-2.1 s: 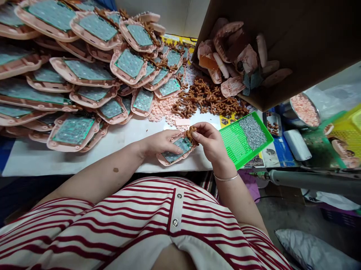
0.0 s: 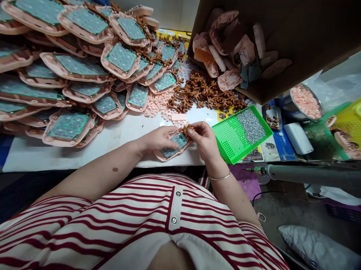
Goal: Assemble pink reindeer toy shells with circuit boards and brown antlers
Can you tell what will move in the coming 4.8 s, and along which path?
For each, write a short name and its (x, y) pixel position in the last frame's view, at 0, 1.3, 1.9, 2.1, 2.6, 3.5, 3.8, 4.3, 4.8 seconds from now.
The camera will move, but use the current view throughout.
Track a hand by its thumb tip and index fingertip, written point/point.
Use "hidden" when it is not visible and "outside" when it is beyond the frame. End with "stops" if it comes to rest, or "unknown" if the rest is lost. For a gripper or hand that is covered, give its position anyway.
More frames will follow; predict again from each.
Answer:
pink toy shell with fitted teal circuit board: (173, 145) (173, 143) (171, 140) (171, 141) (172, 141) (198, 116) (197, 106) (157, 119) outside
brown plastic antlers: (187, 130) (187, 128) (187, 126) (187, 127) (187, 126) (195, 104) (199, 94) (163, 91) outside
left hand: (180, 148)/(183, 140) (180, 145)/(183, 137) (180, 143)/(184, 136) (179, 143)/(183, 137) (180, 144)/(184, 137) (187, 124)/(194, 102) (188, 115)/(193, 85) (165, 112)/(158, 95) outside
right hand: (186, 128)/(191, 128) (185, 127)/(191, 127) (194, 125)/(192, 122) (188, 127)/(189, 129) (192, 125)/(191, 125) (210, 142)/(205, 138) (208, 146)/(204, 140) (202, 149)/(199, 148) (199, 149)/(196, 148)

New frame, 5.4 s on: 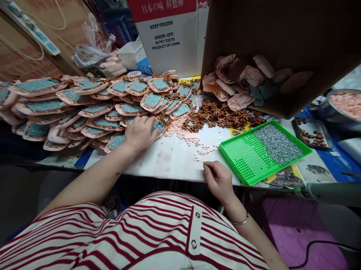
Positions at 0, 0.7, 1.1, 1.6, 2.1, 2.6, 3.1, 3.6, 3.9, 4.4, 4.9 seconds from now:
pink toy shell with fitted teal circuit board: (156, 129) (154, 136) stops
brown plastic antlers: (162, 119) (166, 125) stops
pink plastic toy shell: hidden hidden (250, 79) (246, 79) (218, 99) (184, 124) (177, 120) (176, 116) (176, 116) (187, 133) (187, 132)
brown-backed teal circuit board with wired speaker: hidden hidden hidden hidden hidden (178, 144) (174, 147) (178, 141) (180, 141) (182, 152) (185, 155)
left hand: (158, 130)/(156, 120) (195, 135)/(198, 132) (196, 136)/(200, 134) (198, 139)/(202, 140) (198, 132)/(202, 134) (169, 107)/(195, 122) (169, 116)/(190, 117) (168, 108)/(184, 109) (168, 108)/(185, 109) (181, 126)/(196, 133) (180, 125)/(197, 130)
right hand: (205, 167)/(202, 166) (209, 100)/(208, 100) (234, 90)/(237, 89) (260, 72)/(256, 71) unknown

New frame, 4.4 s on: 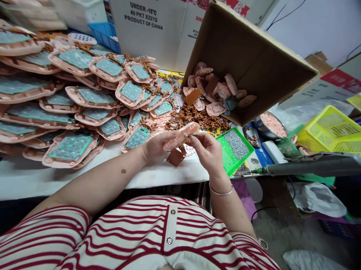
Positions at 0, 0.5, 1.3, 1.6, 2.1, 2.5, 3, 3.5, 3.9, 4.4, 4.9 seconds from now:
pink plastic toy shell: (181, 137) (181, 135) (180, 142) (180, 144) (174, 138) (169, 146) (177, 154) stops
brown-backed teal circuit board with wired speaker: (176, 157) (180, 160) (184, 159) (188, 161) (183, 155) (187, 153) (200, 129) (202, 134) (201, 140) (203, 142) (198, 137)
left hand: (179, 131)/(189, 137) (177, 129)/(190, 134) (178, 135)/(186, 135) (179, 135)/(186, 138) (183, 127)/(184, 124) (183, 134)/(184, 131) (191, 141)/(191, 143) (189, 148)/(189, 142) (189, 148)/(189, 144) stops
right hand: (189, 137)/(191, 137) (194, 137)/(191, 129) (196, 137)/(196, 130) (193, 137)/(193, 133) (186, 147)/(192, 127) (188, 169)/(182, 150) (200, 122)/(203, 135) (202, 128)/(204, 133) (202, 136)/(204, 131) (205, 141)/(206, 140) (198, 133)/(199, 136)

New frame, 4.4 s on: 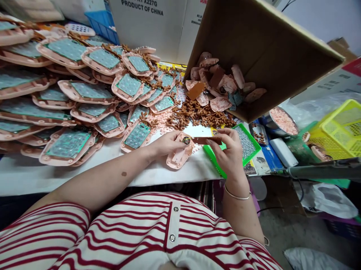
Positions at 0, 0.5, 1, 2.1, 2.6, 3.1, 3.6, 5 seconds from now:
pink plastic toy shell: (179, 153) (179, 153) (181, 152) (180, 158) (182, 154) (182, 146) stops
brown-backed teal circuit board with wired speaker: (206, 140) (201, 135) (198, 134) (194, 147) (190, 145) (184, 144) stops
left hand: (190, 147)/(189, 141) (189, 146)/(188, 142) (187, 147)/(187, 142) (185, 147)/(185, 143) (186, 144)/(182, 143) (190, 140)/(189, 133) (189, 139)/(189, 130) (181, 140)/(188, 134)
right hand: (208, 139)/(209, 138) (201, 131)/(202, 133) (199, 134)/(197, 131) (192, 143)/(190, 140) (194, 151)/(188, 141) (184, 153)/(180, 144) (180, 154)/(181, 142) (185, 156)/(181, 143)

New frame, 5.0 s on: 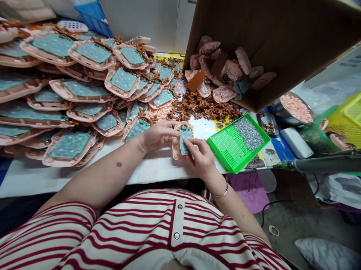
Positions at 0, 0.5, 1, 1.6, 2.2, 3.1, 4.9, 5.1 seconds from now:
pink plastic toy shell: (183, 141) (180, 141) (179, 140) (183, 140) (184, 140) (182, 140) (189, 154) (201, 169)
brown-backed teal circuit board with wired speaker: (186, 140) (182, 141) (181, 140) (184, 140) (186, 139) (182, 139) (188, 155) (201, 170)
left hand: (182, 135)/(190, 128) (187, 136)/(192, 130) (188, 135)/(183, 133) (190, 134)/(194, 129) (192, 141)/(196, 125) (191, 139)/(192, 129) (199, 156)/(199, 147) (212, 170)/(211, 160)
right hand: (187, 151)/(182, 138) (180, 154)/(178, 140) (176, 154)/(177, 140) (180, 147)/(188, 122) (183, 147)/(191, 122) (180, 144)/(185, 122) (309, 166)/(300, 160) (302, 167)/(313, 160)

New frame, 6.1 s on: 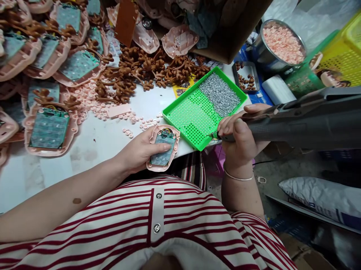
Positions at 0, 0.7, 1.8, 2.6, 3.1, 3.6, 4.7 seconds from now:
pink plastic toy shell: (163, 149) (162, 153) (161, 151) (161, 153) (162, 153) (158, 143) (156, 142)
brown-backed teal circuit board with wired speaker: (162, 149) (162, 153) (162, 152) (161, 154) (162, 153) (158, 144) (156, 142)
left hand: (175, 145)/(175, 135) (173, 152)/(174, 139) (175, 147)/(174, 137) (174, 151)/(173, 141) (174, 151)/(173, 140) (169, 141)/(166, 126) (166, 139)/(163, 125)

